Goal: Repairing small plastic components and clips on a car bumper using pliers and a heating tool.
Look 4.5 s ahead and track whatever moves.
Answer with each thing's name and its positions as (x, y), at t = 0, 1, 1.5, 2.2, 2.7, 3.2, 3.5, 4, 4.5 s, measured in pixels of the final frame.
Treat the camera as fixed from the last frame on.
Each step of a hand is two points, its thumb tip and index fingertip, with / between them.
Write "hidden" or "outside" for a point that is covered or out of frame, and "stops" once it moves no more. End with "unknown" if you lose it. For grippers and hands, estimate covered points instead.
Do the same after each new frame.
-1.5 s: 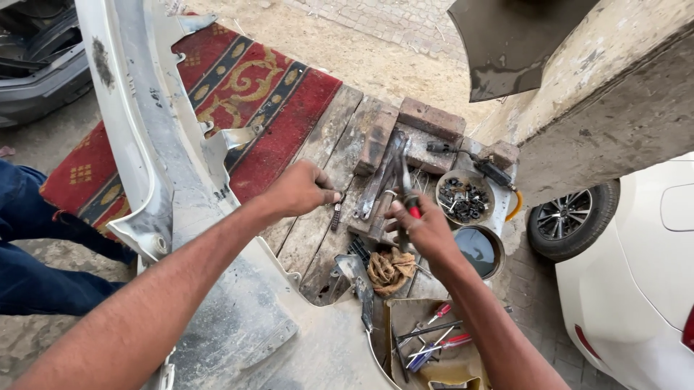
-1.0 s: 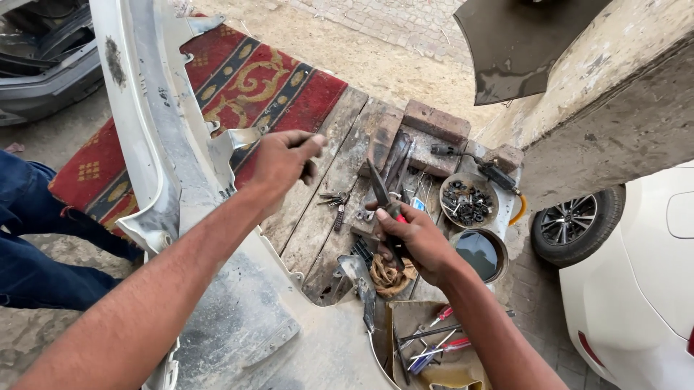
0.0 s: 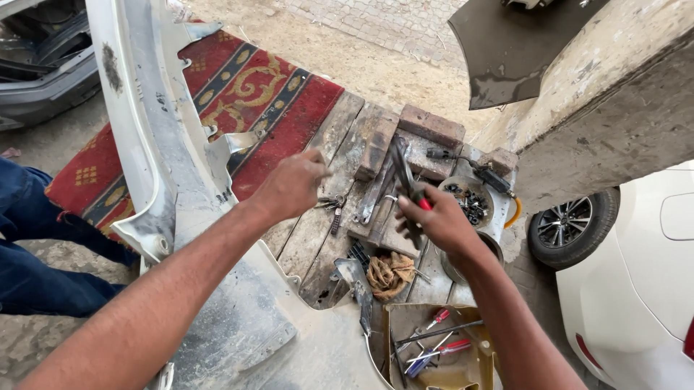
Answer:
red-handled needle-nose pliers: (413, 192) (370, 202) (380, 209) (393, 178) (372, 206) (361, 212) (362, 210) (359, 203) (357, 206)
small black plastic part: (309, 169) (300, 171) (320, 188) (324, 207) (320, 190) (317, 175) (316, 172) hidden hidden
thin metal wire piece: hidden hidden hidden (355, 199) (347, 178) hidden hidden hidden (340, 171)
left hand: (315, 184)/(324, 186) (317, 168)/(336, 152) (339, 192)/(337, 166) (350, 204)/(347, 205) (342, 182)/(342, 182) (338, 180)/(339, 176) (337, 179)/(339, 176) (332, 163)/(334, 165) (332, 169)/(331, 173)
right hand: (402, 204)/(401, 194) (349, 214)/(354, 202) (363, 217)/(366, 210) (364, 192)/(376, 173) (361, 220)/(369, 200) (350, 219)/(360, 203) (343, 219)/(351, 204) (346, 211)/(353, 194) (346, 207)/(344, 208)

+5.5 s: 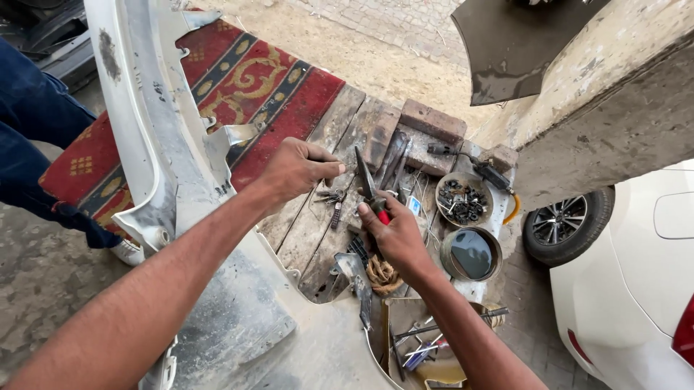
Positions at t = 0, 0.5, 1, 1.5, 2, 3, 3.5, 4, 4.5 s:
left hand: (341, 169)/(342, 170) (342, 170)/(343, 169) (336, 174)/(339, 176) (340, 171)/(341, 171) (335, 162)/(336, 161) (339, 161)/(338, 165) (345, 155)/(343, 163) (340, 162)/(340, 160) (342, 159)/(341, 151)
right hand: (360, 209)/(368, 197) (358, 209)/(365, 196) (353, 208)/(357, 203) (366, 206)/(368, 197) (360, 216)/(366, 202) (364, 218)/(367, 205) (363, 218)/(364, 205) (363, 216)/(360, 211) (388, 201)/(349, 218)

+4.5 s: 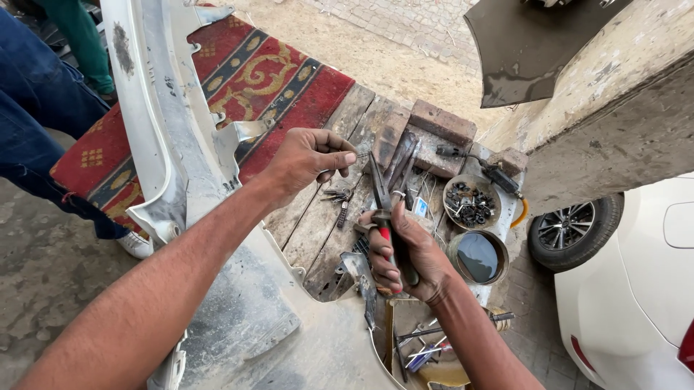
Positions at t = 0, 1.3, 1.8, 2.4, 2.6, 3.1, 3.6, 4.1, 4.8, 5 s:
red-handled needle-nose pliers: (385, 214) (391, 205) (376, 197) (378, 199) (378, 200) (385, 197) (380, 198) (376, 201) (383, 202) (381, 205)
small black plastic part: hidden (322, 160) hidden hidden hidden hidden (335, 166) (324, 180) hidden hidden
left hand: (355, 159)/(354, 151) (341, 148)/(347, 147) (346, 156)/(347, 160) (345, 157)/(338, 169) (345, 159)/(337, 172) (349, 164)/(350, 163) (355, 171)/(360, 169) (356, 164)/(357, 164) (346, 167)/(349, 167) (351, 170)/(353, 170)
right hand: (400, 202)/(360, 218) (377, 216)/(378, 203) (362, 204)/(377, 190) (361, 207)/(363, 194) (360, 208)/(362, 195) (371, 206)/(375, 189) (362, 204)/(367, 193) (362, 211)/(367, 184) (369, 212)/(377, 190) (368, 214)/(374, 195)

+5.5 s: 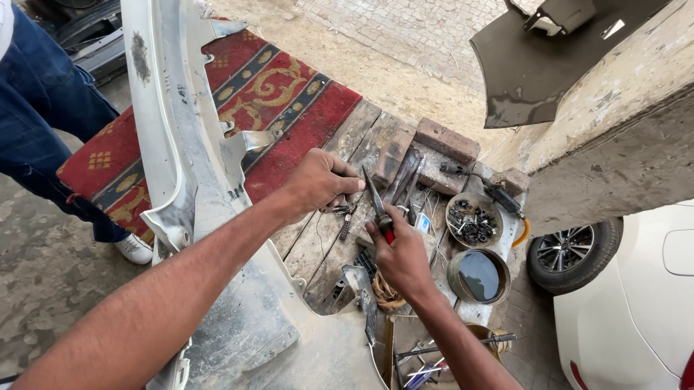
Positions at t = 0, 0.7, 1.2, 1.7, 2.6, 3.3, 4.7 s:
small black plastic part: hidden (335, 190) (345, 182) (340, 173) hidden (335, 190) (338, 172)
right hand: (365, 229)/(371, 210) (377, 225)/(375, 210) (373, 223)/(385, 206) (371, 220)/(371, 202) (374, 226)/(376, 212) (373, 227)/(375, 208) (378, 219)/(376, 206)

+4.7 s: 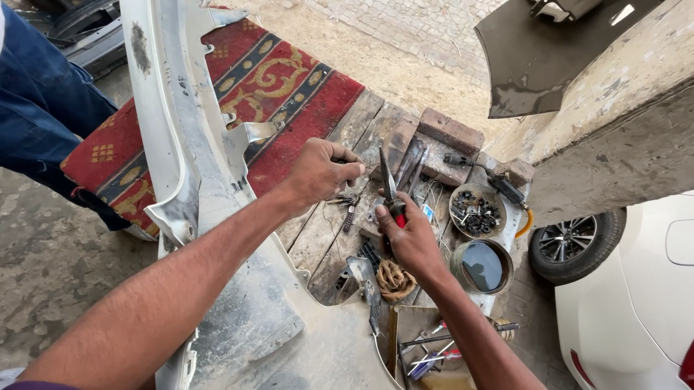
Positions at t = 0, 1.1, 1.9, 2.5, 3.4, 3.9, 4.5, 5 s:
red-handled needle-nose pliers: (393, 203) (381, 197) (384, 196) (394, 197) (404, 193) (387, 183) (402, 170) (412, 207)
small black plastic part: (342, 163) hidden hidden hidden hidden (325, 172) (359, 156) (357, 180)
thin metal wire piece: hidden hidden hidden (372, 172) (362, 159) hidden hidden hidden
left hand: (361, 168)/(363, 166) (369, 178)/(369, 180) (370, 182)/(370, 184) (364, 165)/(363, 172) (351, 159)/(352, 166) (347, 131)/(353, 129) (372, 157)/(371, 154) (375, 166)/(382, 163)
right hand: (382, 210)/(380, 196) (366, 207)/(372, 190) (365, 202)/(367, 193) (375, 207)/(379, 203) (384, 206)/(389, 202) (355, 193)/(366, 182) (367, 177)/(383, 167) (399, 218)/(399, 202)

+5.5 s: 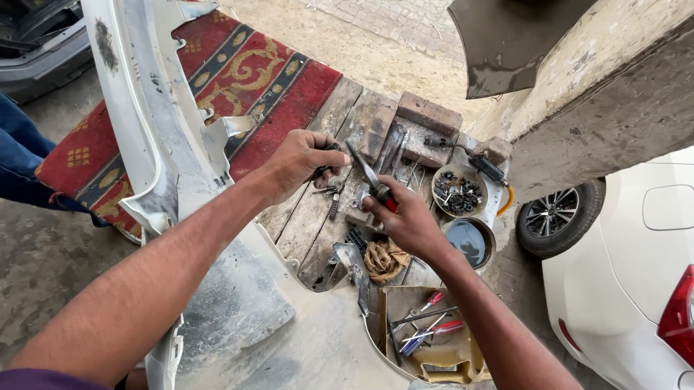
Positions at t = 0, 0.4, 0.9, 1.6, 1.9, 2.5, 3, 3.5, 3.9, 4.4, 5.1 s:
small black plastic part: (326, 157) (329, 149) (329, 149) (327, 147) (327, 147) (325, 149) (319, 136) (325, 140) stops

